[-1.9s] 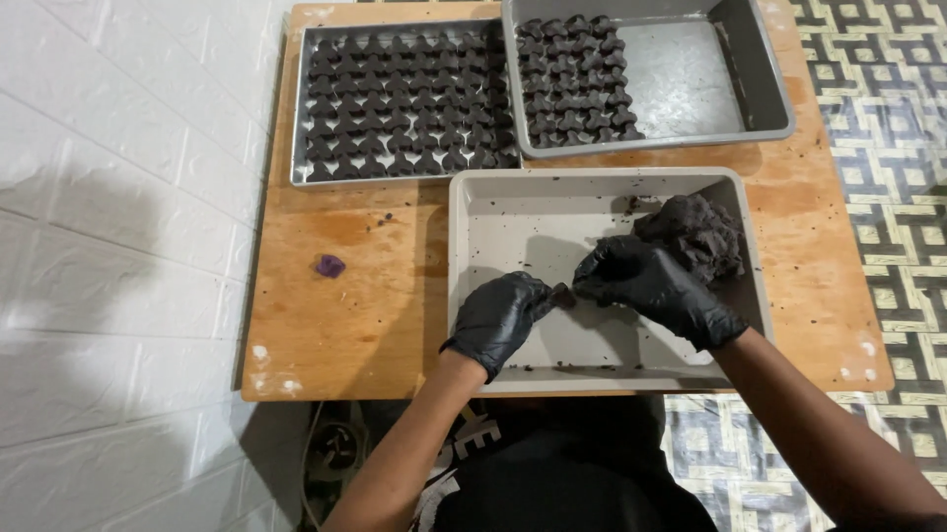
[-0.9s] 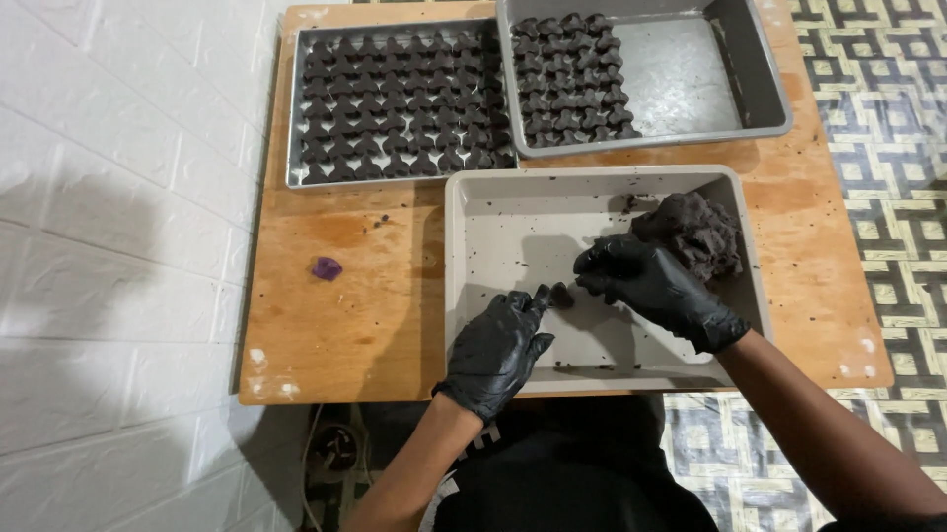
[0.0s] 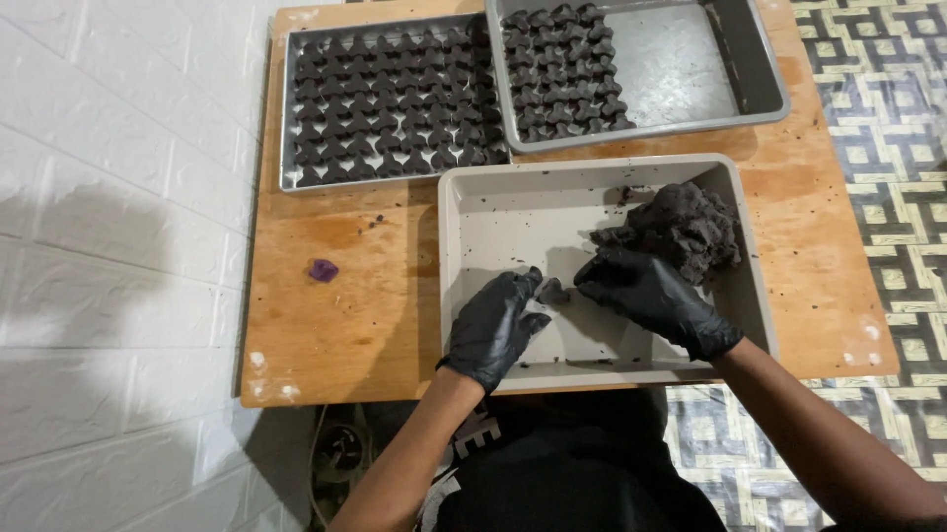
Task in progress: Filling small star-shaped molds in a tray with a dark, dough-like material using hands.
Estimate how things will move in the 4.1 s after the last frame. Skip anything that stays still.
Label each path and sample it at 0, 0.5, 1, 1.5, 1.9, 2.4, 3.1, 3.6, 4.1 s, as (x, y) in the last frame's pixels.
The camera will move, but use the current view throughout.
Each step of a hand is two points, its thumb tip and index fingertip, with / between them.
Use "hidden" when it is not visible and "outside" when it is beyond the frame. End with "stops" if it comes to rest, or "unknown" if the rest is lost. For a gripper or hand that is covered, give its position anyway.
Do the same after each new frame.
left hand: (552, 319)/(544, 283) (549, 305)/(539, 304) (549, 310)/(544, 304) (539, 311)/(534, 284) (548, 305)/(538, 289) (550, 306)/(534, 302) (551, 297)/(535, 298) (549, 292)/(532, 296) (543, 300)/(530, 280)
right hand: (575, 290)/(577, 272) (559, 290)/(574, 271) (555, 291)/(574, 277) (558, 290)/(574, 274) (561, 298)/(558, 264) (575, 299)/(553, 261) (584, 313)/(564, 270) (573, 310)/(554, 264) (571, 302)/(552, 252)

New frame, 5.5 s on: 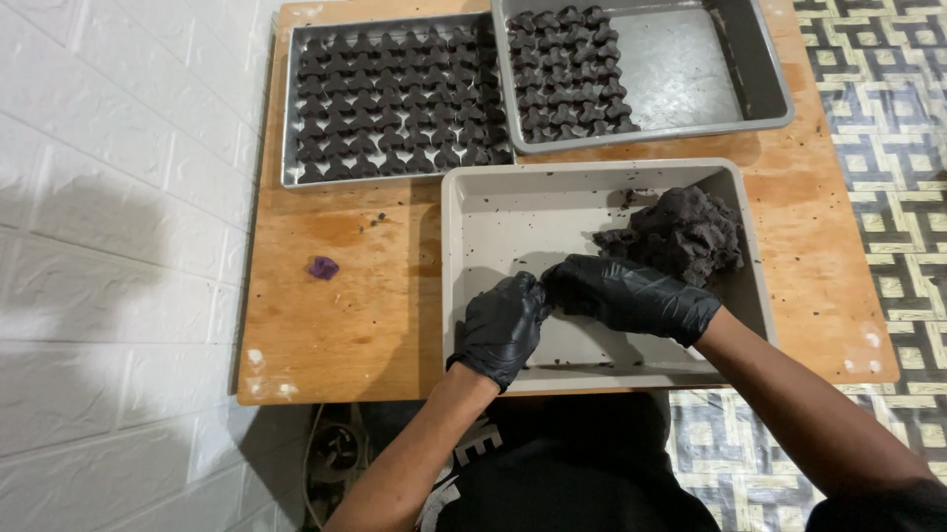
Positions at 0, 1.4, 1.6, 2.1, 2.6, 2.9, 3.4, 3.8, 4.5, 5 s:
small metal cookie cutter: (546, 294) (559, 283) (551, 267) (510, 253) (512, 256) (515, 257) (551, 285) (548, 274) (550, 283) (576, 346)
small dark dough piece: (549, 296) (556, 299) (554, 298) (543, 285) (552, 284) (560, 271) (668, 108) (642, 118) (659, 115) (659, 115)
left hand: (544, 293)/(527, 285) (564, 296)/(551, 271) (556, 279)/(541, 257) (510, 267)/(495, 247) (512, 269)/(497, 247) (515, 266)/(498, 243) (549, 300)/(555, 276) (547, 284)/(552, 266) (552, 296)/(545, 289) (575, 349)/(564, 357)
right hand: (544, 314)/(545, 285) (562, 297)/(559, 274) (562, 292)/(555, 263) (554, 306)/(549, 286) (554, 297)/(551, 281) (558, 276)/(555, 262) (667, 101)/(659, 100) (651, 104)/(638, 115) (611, 297)/(596, 237) (629, 267)/(608, 231)

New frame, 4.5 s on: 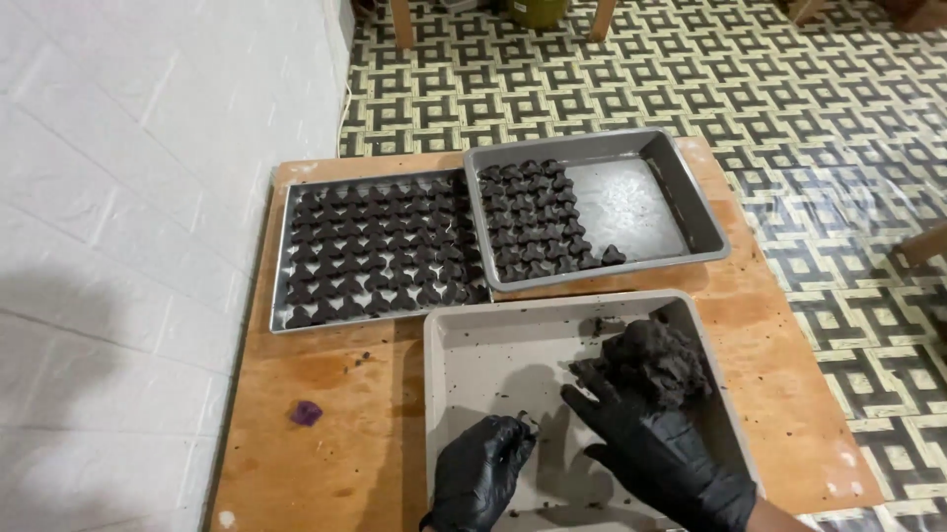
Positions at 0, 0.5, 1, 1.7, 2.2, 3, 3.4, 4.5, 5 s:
small metal cookie cutter: (527, 424) (560, 483) (576, 482) (599, 481) (541, 423) (535, 414) hidden hidden hidden
small dark dough piece: hidden hidden hidden (603, 387) (606, 373) (553, 419) (542, 400) stops
beige plastic tray: (583, 417) (583, 417) (585, 408) (588, 398) stops
left hand: (530, 439)/(523, 430) (559, 487)/(548, 496) unknown
right hand: (587, 438)/(565, 382) (602, 399)/(578, 365) (601, 400)/(575, 370) (634, 412)/(599, 380) (626, 363)/(595, 370) (554, 403)/(543, 376) (538, 397)/(535, 376) (543, 417)/(537, 404) (543, 405)/(544, 398)

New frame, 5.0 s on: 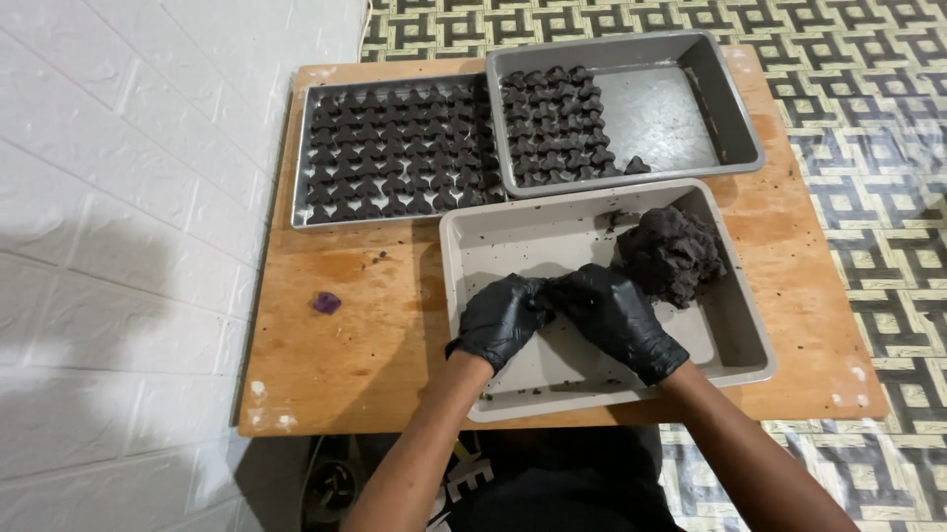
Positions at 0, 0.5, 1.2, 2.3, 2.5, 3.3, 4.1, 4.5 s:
left hand: (547, 302)/(540, 301) (551, 307)/(542, 302) (554, 306)/(543, 302) (547, 313)/(541, 299) (547, 315)/(545, 309) (549, 327)/(548, 307) (553, 308)/(547, 283) (550, 307)/(543, 286)
right hand: (554, 295)/(556, 288) (570, 304)/(567, 287) (569, 299)/(563, 286) (578, 306)/(562, 275) (568, 319)/(567, 296) (572, 323)/(564, 284) (566, 320)/(558, 285) (561, 337)/(558, 314)

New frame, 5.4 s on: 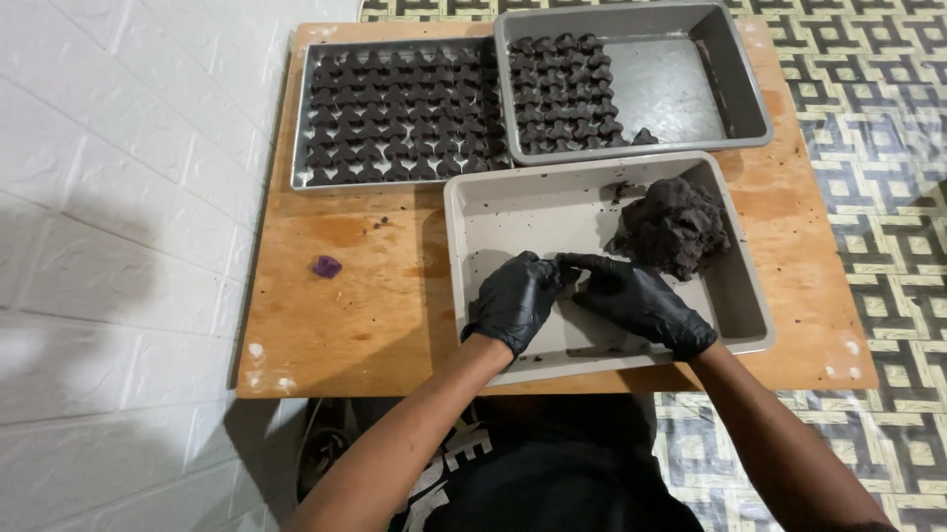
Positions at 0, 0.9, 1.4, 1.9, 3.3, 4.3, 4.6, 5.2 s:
left hand: (557, 286)/(550, 284) (552, 290)/(546, 258) (547, 291)/(548, 253) (559, 296)/(563, 248) (558, 285)/(546, 283) stops
right hand: (573, 304)/(560, 261) (591, 297)/(575, 265) (589, 306)/(577, 272) (590, 314)/(577, 275) (579, 282)/(569, 250) (566, 278)/(559, 265) (576, 295)/(567, 278) (587, 291)/(581, 274)

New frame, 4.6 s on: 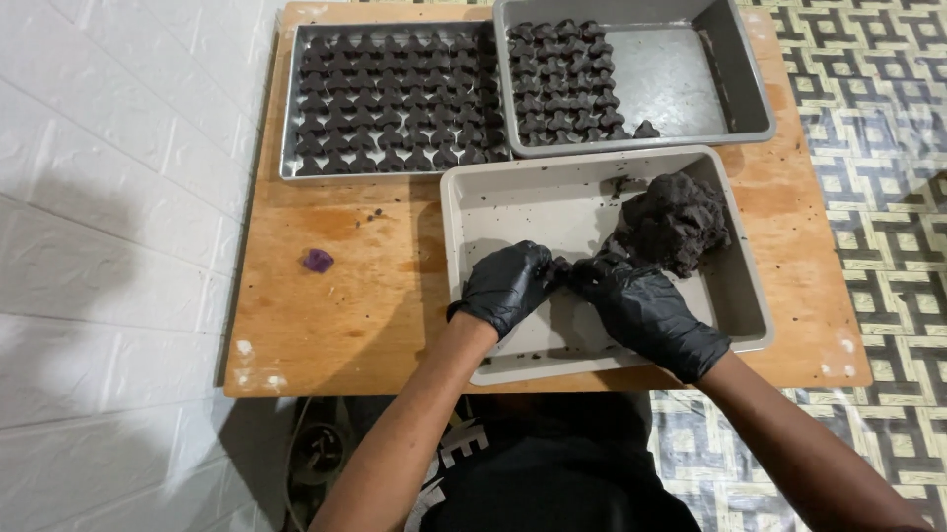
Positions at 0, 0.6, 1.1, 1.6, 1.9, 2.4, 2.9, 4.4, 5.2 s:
small metal cookie cutter: (559, 270) (558, 273) (545, 264) (499, 221) (501, 225) (503, 224) (508, 225) (557, 256) (553, 265)
left hand: (557, 275)/(545, 275) (567, 269)/(545, 280) (551, 276)/(541, 273) (507, 230)/(506, 202) (512, 233)/(512, 206) (516, 234)/(516, 208) (520, 236)/(523, 209) (544, 281)/(570, 248) (563, 271)/(561, 256)
right hand: (579, 290)/(569, 273) (589, 285)/(583, 268) (572, 313)/(561, 261) (569, 323)/(545, 273) (575, 315)/(554, 262) (569, 311)/(546, 253) (566, 318)/(547, 270) (568, 289)/(575, 260) (608, 265)/(590, 245)

